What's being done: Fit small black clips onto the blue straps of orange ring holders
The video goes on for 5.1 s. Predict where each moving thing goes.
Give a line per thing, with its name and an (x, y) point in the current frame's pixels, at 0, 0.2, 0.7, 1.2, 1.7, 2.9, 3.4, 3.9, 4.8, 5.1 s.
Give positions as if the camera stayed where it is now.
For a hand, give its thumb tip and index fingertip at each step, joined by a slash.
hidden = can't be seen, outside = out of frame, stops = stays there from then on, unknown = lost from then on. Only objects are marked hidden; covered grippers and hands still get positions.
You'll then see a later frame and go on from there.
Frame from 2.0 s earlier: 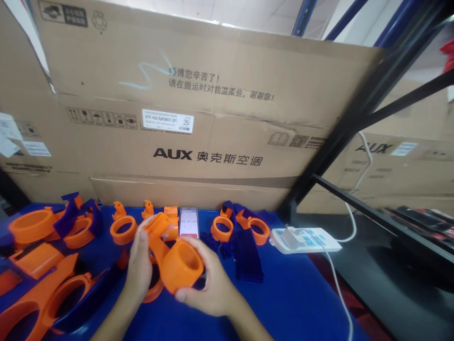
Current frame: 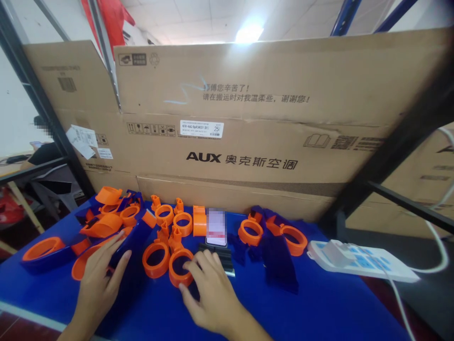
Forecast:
orange ring holder: (180, 262) (175, 257) (171, 249) stops
orange ring holder: (121, 242) (117, 247) (185, 280) (218, 280) (203, 275) (198, 273) (192, 272) (187, 271) (207, 283) (210, 286)
blue plastic side cover: (132, 242) (122, 246) (171, 265) (192, 257) (210, 250) (210, 246) (276, 244) (277, 254) stops
small black roller clip: hidden hidden (208, 232) (214, 235) (208, 230) hidden hidden (193, 222) (212, 239) (212, 242)
left hand: (128, 254)/(125, 236) (117, 256)/(113, 239) (172, 258)/(191, 261) (216, 251)/(213, 229) (206, 232)/(210, 233) unknown
right hand: (185, 286)/(183, 272) (185, 283)/(177, 269) (204, 265)/(206, 233) (222, 246)/(218, 241) (216, 242)/(220, 257) (215, 244)/(224, 261) (283, 231)/(283, 225) (284, 239)/(286, 226) (221, 250)/(223, 249) (225, 252)/(225, 260)

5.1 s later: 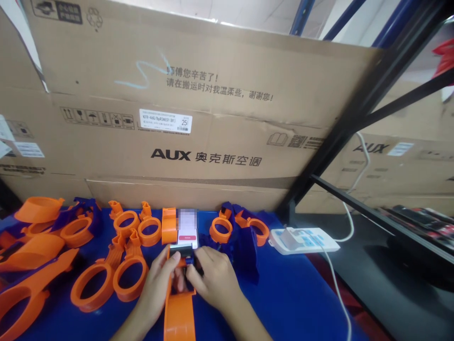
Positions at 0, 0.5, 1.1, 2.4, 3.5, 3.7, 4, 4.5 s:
orange ring holder: (179, 305) (180, 305) (182, 304) (175, 307) (178, 310) (177, 310) (170, 304) (161, 295)
small black roller clip: (182, 251) (180, 252) (177, 247) (179, 253) (186, 255) (195, 259) (201, 249) (186, 263)
left hand: (181, 251)/(184, 260) (179, 250)/(179, 268) (175, 246)/(175, 270) (179, 250)/(177, 279) (184, 253)/(184, 265) (181, 251)/(180, 265) unknown
right hand: (195, 260)/(195, 268) (194, 259)/(192, 266) (192, 260)/(184, 236) (190, 264)/(186, 237) (189, 263)/(184, 246) (190, 260)/(183, 248) (200, 251)/(197, 244) (185, 268)/(182, 262)

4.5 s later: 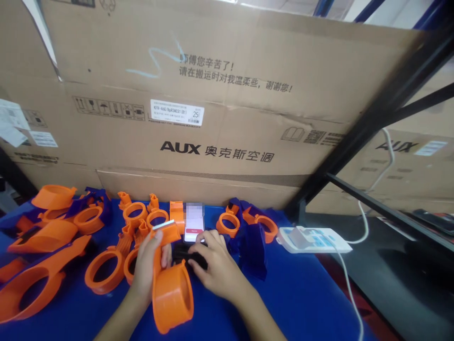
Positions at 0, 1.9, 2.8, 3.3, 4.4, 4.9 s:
orange ring holder: (171, 284) (184, 264) (169, 269) (148, 272) (142, 261) (142, 261)
orange ring holder: (39, 286) (39, 286) (39, 286) (49, 275) (196, 272) (189, 274)
orange ring holder: (106, 268) (106, 268) (94, 274) (74, 273) stops
blue plastic side cover: hidden hidden hidden hidden (203, 243) (193, 245)
left hand: (163, 228)/(164, 260) (165, 235)/(163, 223) (98, 292)/(101, 269) (59, 273)/(53, 245) (193, 237)/(194, 235) (187, 231)/(191, 224)
right hand: (193, 260)/(190, 254) (189, 298)/(190, 239) (159, 288)/(166, 252) (149, 289)/(152, 256) (209, 235)/(207, 227) (200, 235)/(199, 244)

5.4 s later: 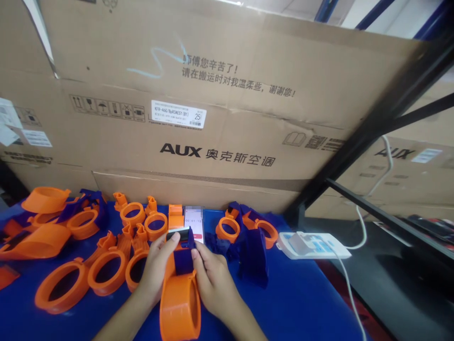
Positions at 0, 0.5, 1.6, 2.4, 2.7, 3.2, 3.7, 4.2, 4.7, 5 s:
orange ring holder: (179, 296) (177, 298) (178, 302) (171, 303) (172, 302) (177, 305) (185, 304) (186, 305) (183, 301) (186, 301)
blue plastic side cover: (184, 260) (183, 261) (181, 265) (256, 247) (251, 248) (251, 252) (267, 260) stops
small black roller clip: (180, 235) (179, 236) (179, 239) (172, 238) (173, 238) (180, 243) (187, 243) (188, 245) (184, 241) (184, 240)
small blue plastic end piece: (191, 237) (190, 237) (191, 240) (183, 242) (184, 242) (192, 246) (197, 246) (199, 249) (193, 243) (192, 241)
left hand: (180, 231)/(186, 229) (179, 232)/(184, 229) (178, 235)/(183, 233) (173, 236)/(182, 243) (175, 236)/(183, 244) (181, 240)/(185, 248) (189, 242)/(189, 250) (190, 244)/(187, 255) (185, 237)/(184, 260) (185, 237)/(186, 258)
right hand: (193, 251)/(182, 250) (193, 251)/(181, 246) (193, 251)/(185, 247) (265, 235)/(264, 228) (263, 237)/(258, 224) (259, 231)/(261, 222) (198, 259)/(198, 236) (201, 257)/(197, 255) (198, 256)/(195, 245) (202, 256)/(194, 232)

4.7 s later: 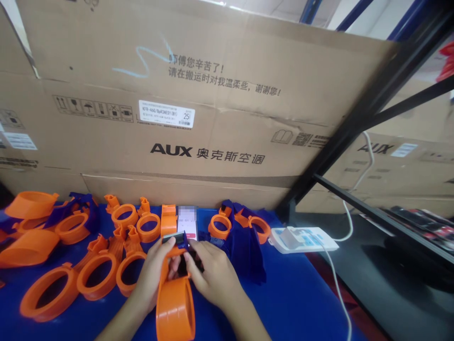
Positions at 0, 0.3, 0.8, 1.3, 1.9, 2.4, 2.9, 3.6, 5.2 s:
orange ring holder: (175, 299) (178, 299) (180, 302) (173, 307) (173, 303) (178, 307) (166, 298) hidden (144, 274)
small black roller clip: (176, 240) (175, 239) (175, 242) (179, 245) (175, 242) (182, 248) (196, 237) (191, 257) (179, 265)
small blue plastic end piece: (184, 242) (184, 240) (185, 242) (190, 247) (231, 233) hidden hidden hidden hidden
left hand: (176, 236)/(176, 259) (176, 236)/(178, 257) (181, 238)/(177, 264) (182, 241)/(180, 256) (178, 240)/(174, 258) (185, 245)/(181, 257) (166, 235)/(169, 250) unknown
right hand: (190, 255)/(186, 243) (193, 254)/(185, 230) (193, 258)/(184, 234) (190, 257)/(188, 233) (230, 230)/(227, 227) (218, 236)/(213, 228) (205, 244)/(198, 235) (188, 253)/(184, 248) (177, 284)/(176, 287)

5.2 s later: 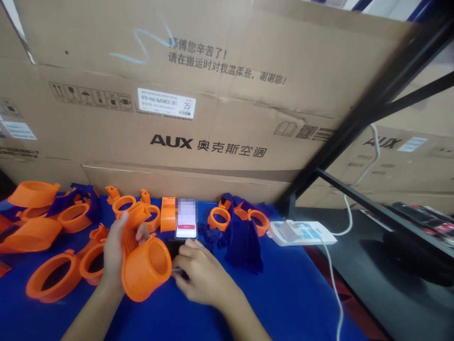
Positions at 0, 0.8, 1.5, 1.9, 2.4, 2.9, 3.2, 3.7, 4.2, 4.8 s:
orange ring holder: (144, 260) (182, 251) (149, 241) (133, 228) (132, 225) (133, 224) (133, 225) (132, 224) (131, 225) (125, 226)
orange ring holder with blue cover: (33, 194) (33, 194) (33, 194) (33, 194) (57, 200) (62, 198) (64, 196) (71, 201) (60, 204) (68, 190)
left hand: (128, 211)/(137, 234) (164, 228)/(175, 221) (46, 253)/(36, 227) (75, 222)/(65, 207) (97, 218)/(94, 199) unknown
right hand: (176, 271)/(175, 273) (185, 265)/(187, 224) (141, 249)/(147, 219) (138, 241)/(139, 214) (135, 258)/(133, 226) (136, 251)/(132, 224) (134, 250)/(129, 227) (132, 251)/(126, 228) (125, 263)/(129, 221) (109, 282)/(114, 224)

